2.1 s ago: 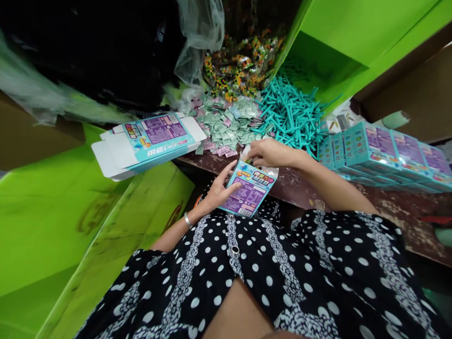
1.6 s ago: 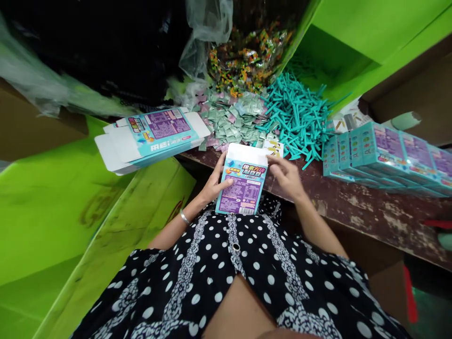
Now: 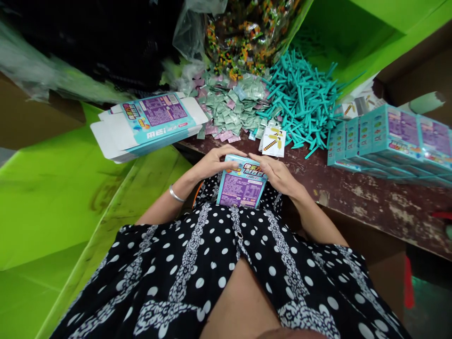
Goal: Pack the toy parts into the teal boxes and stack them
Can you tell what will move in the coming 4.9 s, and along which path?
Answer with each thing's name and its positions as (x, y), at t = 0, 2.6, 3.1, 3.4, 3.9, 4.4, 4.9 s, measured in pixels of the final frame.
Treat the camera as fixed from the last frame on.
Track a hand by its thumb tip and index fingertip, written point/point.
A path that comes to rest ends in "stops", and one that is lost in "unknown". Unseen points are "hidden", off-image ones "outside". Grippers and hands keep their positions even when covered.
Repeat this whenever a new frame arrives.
teal toy box: (242, 184) hidden hidden outside stops
teal toy box: (155, 115) (227, 182) (236, 146) (243, 161) (238, 175) (241, 178) (239, 181)
left hand: (243, 164)/(245, 159) (244, 166)/(253, 171) (219, 136)/(216, 133) (228, 139)/(227, 124) (224, 142)/(220, 147) (237, 148)/(235, 149) (229, 168)/(232, 160)
right hand: (260, 163)/(247, 157) (253, 200)/(235, 191) (275, 128)/(277, 98) (259, 142)/(259, 125) (251, 147)/(258, 149) (245, 153)/(237, 152) (244, 163)/(235, 155)

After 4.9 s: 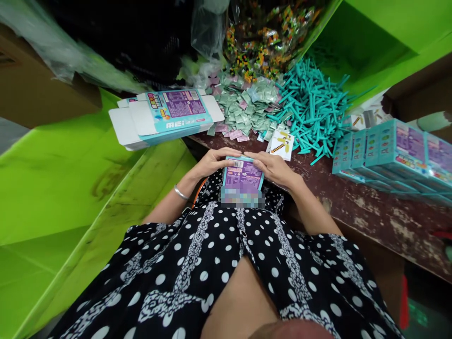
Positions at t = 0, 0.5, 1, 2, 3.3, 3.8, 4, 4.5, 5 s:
teal toy box: (242, 181) (247, 153) (224, 183) (229, 169) (221, 160) (226, 154) (225, 158) (224, 160) (224, 163)
white dragonfly card: (281, 144) (281, 144) (280, 146) (260, 154) hidden hidden hidden hidden hidden
teal plastic stick: hidden hidden hidden hidden (287, 115) (246, 92) (208, 60) (160, 48) (152, 61)
left hand: (236, 165)/(239, 158) (232, 156)/(225, 128) (235, 172)/(232, 168) (238, 158)/(234, 153) (225, 148)/(220, 150) (226, 139)/(224, 141) (226, 142)/(223, 144) stops
right hand: (251, 162)/(242, 154) (273, 166)/(272, 157) (278, 162)/(280, 147) (251, 153)/(252, 157) (288, 118)/(288, 117) (233, 106)/(236, 110) (203, 76)/(205, 80) (165, 63)/(166, 60) (159, 75)/(158, 70)

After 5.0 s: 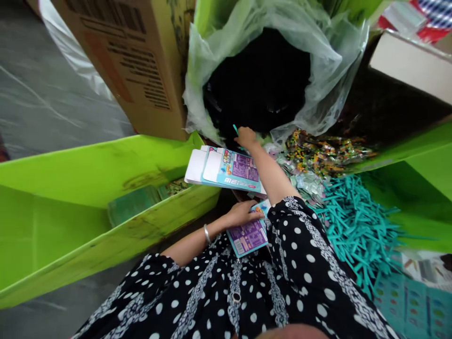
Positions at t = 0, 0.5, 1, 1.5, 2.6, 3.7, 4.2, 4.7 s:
teal toy box: (249, 231) (254, 229) (262, 234) (273, 247) (266, 232) (251, 238) (237, 249) (261, 239)
teal plastic stick: (237, 131) (269, 125) (329, 209) (293, 219) hidden hidden hidden hidden
black plastic grid: hidden (245, 133) (304, 219) hidden hidden hidden hidden hidden
clear bag of colorful beads: hidden hidden hidden hidden (303, 183) (266, 210) (264, 211) (314, 216)
left hand: (264, 215)/(258, 210) (263, 214)/(258, 211) (272, 222)/(268, 213) (282, 232)/(278, 220) (270, 218)/(265, 209) (260, 233)/(266, 228) (247, 246)/(252, 240) (269, 230)/(269, 218)
right hand: (236, 140)/(237, 136) (254, 133)/(256, 134) (313, 226)/(321, 222) (292, 230)/(296, 232) (314, 180)/(316, 186) (272, 217)/(269, 207) (268, 219)/(263, 200) (316, 217)/(323, 219)

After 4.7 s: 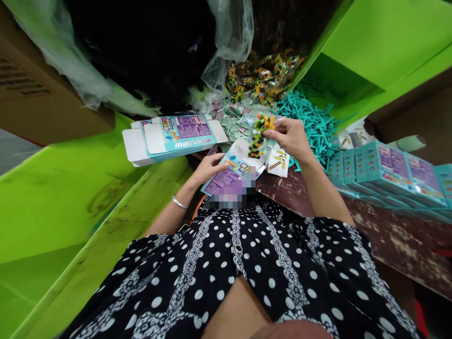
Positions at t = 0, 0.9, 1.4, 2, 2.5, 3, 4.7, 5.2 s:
teal toy box: (232, 177) (252, 184) (252, 187) (255, 197) (258, 198) (258, 198) hidden (424, 174)
teal toy box: (186, 133) (186, 133) (186, 133) (186, 133) (186, 133) (186, 133) (184, 133) (197, 164)
clear bag of colorful beads: (260, 134) (256, 157) hidden hidden hidden hidden hidden hidden
left hand: (232, 165)/(232, 158) (247, 171)/(246, 160) (243, 172)/(238, 153) (243, 166)/(238, 171) (254, 176)/(251, 171) (253, 181)/(257, 175) (188, 151)/(188, 143) (203, 127)/(211, 142)
right hand: (259, 132)/(270, 134) (260, 157)/(261, 151) (281, 144)/(274, 150) (268, 177)/(267, 179) (260, 182)/(259, 175) (267, 182)/(253, 174) (382, 179)/(365, 184) (276, 176)/(280, 125)

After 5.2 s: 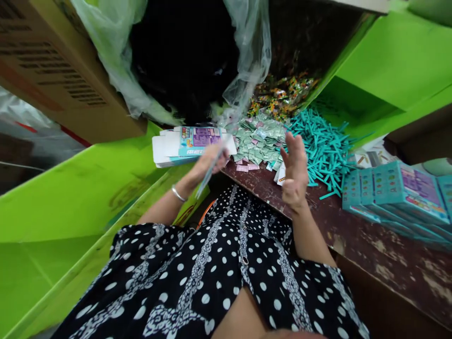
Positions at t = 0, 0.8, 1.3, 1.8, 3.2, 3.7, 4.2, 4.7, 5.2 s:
teal toy box: (210, 169) (253, 190) (256, 187) (250, 200) (247, 168) (235, 203) (233, 199) (230, 199) (227, 194)
white dragonfly card: (282, 175) (282, 175) (282, 175) (282, 175) (282, 175) (282, 175) (292, 174) (290, 174) (249, 182)
left hand: (220, 137)/(225, 151) (252, 182)/(251, 182) (249, 167)/(250, 158) (243, 166)/(238, 171) (223, 160)/(221, 153) (244, 200)/(239, 194) (240, 195)/(235, 191) (237, 192)/(234, 188) (233, 188)/(229, 184)
right hand: (284, 184)/(290, 138) (265, 196)/(254, 187) (275, 172)/(270, 161) (266, 176)/(272, 178) (273, 198)/(274, 179) (273, 193)/(279, 183) (286, 186)/(290, 185) (288, 184)/(291, 184) (252, 171)/(251, 176)

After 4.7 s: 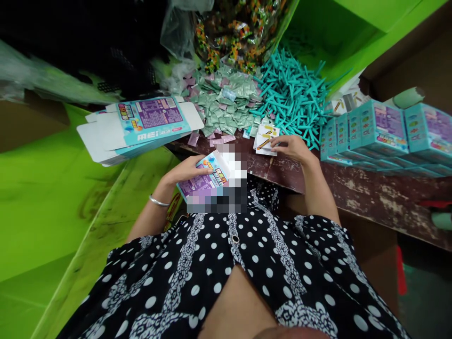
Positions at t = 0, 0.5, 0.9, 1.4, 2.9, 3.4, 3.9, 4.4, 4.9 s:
teal toy box: (208, 181) (204, 176) (189, 184) (193, 179) (208, 165) (210, 158) (227, 152) (226, 161) (218, 159)
white dragonfly card: (267, 139) (223, 160) hidden hidden hidden hidden hidden hidden hidden
small pink packet: (228, 138) (228, 138) (214, 140) (218, 139) hidden hidden hidden hidden hidden
teal plastic stick: hidden hidden hidden hidden hidden (215, 51) (301, 57) hidden hidden
black plastic grid: hidden hidden hidden hidden (138, 89) (187, 70) (219, 118) hidden hidden
left hand: (215, 172)/(212, 167) (209, 168)/(205, 164) (196, 171)/(189, 171) (202, 169)/(194, 167) (214, 152)/(209, 150) (209, 146)/(205, 145) (221, 138)/(215, 139) (225, 148)/(218, 146) (217, 143)/(213, 147)
right hand: (267, 149)/(271, 149) (226, 144)/(227, 150) (215, 143)/(214, 141) (212, 145)/(217, 146) (163, 95)/(151, 97) (192, 78)/(208, 71) (274, 48)/(264, 89) (225, 119)/(229, 118) (255, 52)/(250, 50)

